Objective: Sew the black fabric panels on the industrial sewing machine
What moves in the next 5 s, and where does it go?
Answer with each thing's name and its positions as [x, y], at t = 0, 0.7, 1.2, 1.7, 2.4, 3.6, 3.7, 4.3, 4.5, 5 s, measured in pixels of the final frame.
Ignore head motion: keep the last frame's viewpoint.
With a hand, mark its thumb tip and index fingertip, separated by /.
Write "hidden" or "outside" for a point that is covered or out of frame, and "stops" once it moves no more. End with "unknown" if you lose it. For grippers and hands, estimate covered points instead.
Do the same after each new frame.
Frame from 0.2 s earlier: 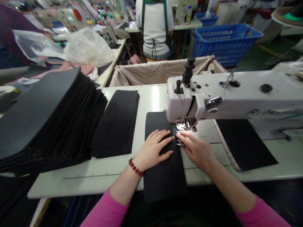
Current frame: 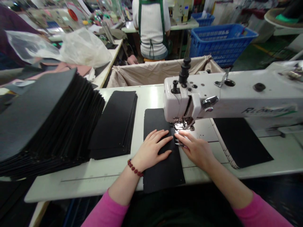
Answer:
black fabric panel: [163, 144] [160, 126] [157, 117] [155, 107] [155, 107] [146, 187] [140, 186] [157, 173] [157, 173] [159, 173]
thread snips: [180, 144] [181, 144] [180, 144] [181, 144] [181, 143] [178, 161] [185, 173] [239, 196] [233, 197] [213, 186]
left hand: [170, 151]/[174, 138] [169, 150]/[173, 138] [168, 147]/[171, 136] [166, 142]/[168, 130] [167, 142]/[167, 128] outside outside [202, 184]/[205, 176] [203, 182]/[202, 180] [202, 182]/[204, 184]
right hand: [184, 145]/[176, 135] [184, 145]/[176, 135] [184, 145]/[176, 135] [185, 145]/[176, 135] [185, 145]/[177, 135] [184, 164]/[174, 151] [188, 173]/[178, 159] [230, 194]/[226, 190] [227, 196]/[223, 195] [216, 192]/[215, 194]

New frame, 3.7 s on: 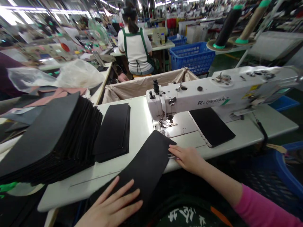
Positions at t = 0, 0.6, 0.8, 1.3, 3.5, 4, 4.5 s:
black fabric panel: [139, 170] [149, 161] [148, 162] [148, 161] [55, 114] [55, 118] [55, 122]
thread snips: [173, 157] [211, 164] [208, 166] [195, 163] [216, 144] hidden hidden
left hand: [121, 219]/[147, 206] [186, 162]/[188, 156] [187, 161]/[187, 160] [186, 160]/[187, 162] [39, 142]/[45, 133] unknown
right hand: [176, 157]/[167, 148] [205, 163]/[204, 163] [203, 165]/[202, 167] [196, 166]/[197, 168] [212, 144]/[209, 133] unknown

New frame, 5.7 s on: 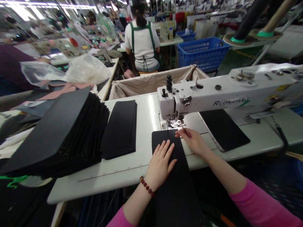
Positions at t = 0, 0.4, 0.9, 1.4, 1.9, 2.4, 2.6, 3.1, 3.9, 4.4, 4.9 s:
black fabric panel: [174, 177] [167, 175] [167, 164] [167, 161] [166, 161] [165, 156] [164, 151] [162, 140] [158, 123] [155, 116] [153, 110]
thread snips: [186, 132] [175, 137] stops
left hand: [175, 159]/[176, 145] [168, 159]/[168, 144] [171, 146]/[170, 133] [170, 145]/[170, 132] [170, 145]/[170, 132] [168, 143]/[170, 132] [168, 143]/[170, 132] unknown
right hand: [180, 131]/[176, 133] [177, 137]/[170, 130] stops

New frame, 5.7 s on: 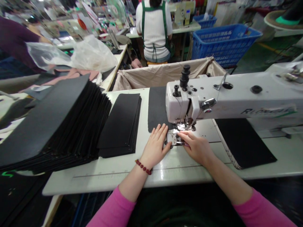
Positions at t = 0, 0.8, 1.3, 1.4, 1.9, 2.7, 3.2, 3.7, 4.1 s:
black fabric panel: [160, 108] [158, 134] [154, 188] [159, 174] [170, 175] [167, 172] [167, 186] outside outside
thread snips: [183, 143] [185, 143] [191, 185] [197, 196] [234, 193] [223, 180] [234, 184] [236, 171] [233, 169]
left hand: [170, 143]/[169, 128] [182, 179]/[177, 149] outside [122, 219]/[137, 219] [207, 180]/[206, 182] [179, 221]/[177, 212] [116, 198]/[121, 189] [109, 188]/[112, 187] [103, 192]/[108, 193]
right hand: [185, 143]/[178, 134] [187, 144]/[181, 134] [195, 186]/[183, 170] [202, 196]/[189, 177] [230, 193]/[227, 192] [218, 183]/[219, 182] [221, 183]/[214, 176] [225, 175]/[221, 172] [223, 175]/[220, 173]

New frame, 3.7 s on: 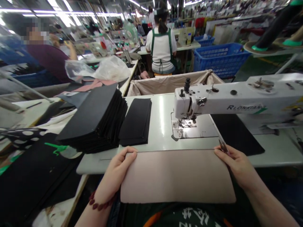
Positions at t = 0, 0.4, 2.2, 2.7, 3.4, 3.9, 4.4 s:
black fabric panel: [177, 175] [178, 177] hidden [92, 94] [93, 108] stops
black fabric panel: [237, 133] [237, 133] [237, 133] [237, 133] [226, 143] [176, 172] [173, 162]
thread snips: [224, 149] [223, 148] [253, 159] [245, 160] [234, 193] [186, 140] [185, 137]
right hand: [217, 152]/[215, 152] [216, 153]/[214, 154] [243, 156]/[241, 147] [241, 160]/[240, 145] [240, 188]/[221, 173] [188, 141]/[181, 133] [189, 138]/[182, 129]

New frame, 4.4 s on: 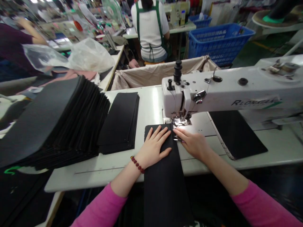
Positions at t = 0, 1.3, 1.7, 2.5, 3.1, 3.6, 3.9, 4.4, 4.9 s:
black fabric panel: [165, 170] [166, 162] [165, 160] [163, 143] [161, 128] [159, 117] [158, 112] [155, 105] [155, 105]
left hand: [170, 148]/[172, 132] [173, 146]/[173, 128] [173, 145]/[174, 130] [170, 143]/[173, 133] [167, 140]/[173, 133] [166, 139]/[172, 132] [166, 139]/[171, 131] [165, 136]/[170, 126] [165, 136]/[169, 125]

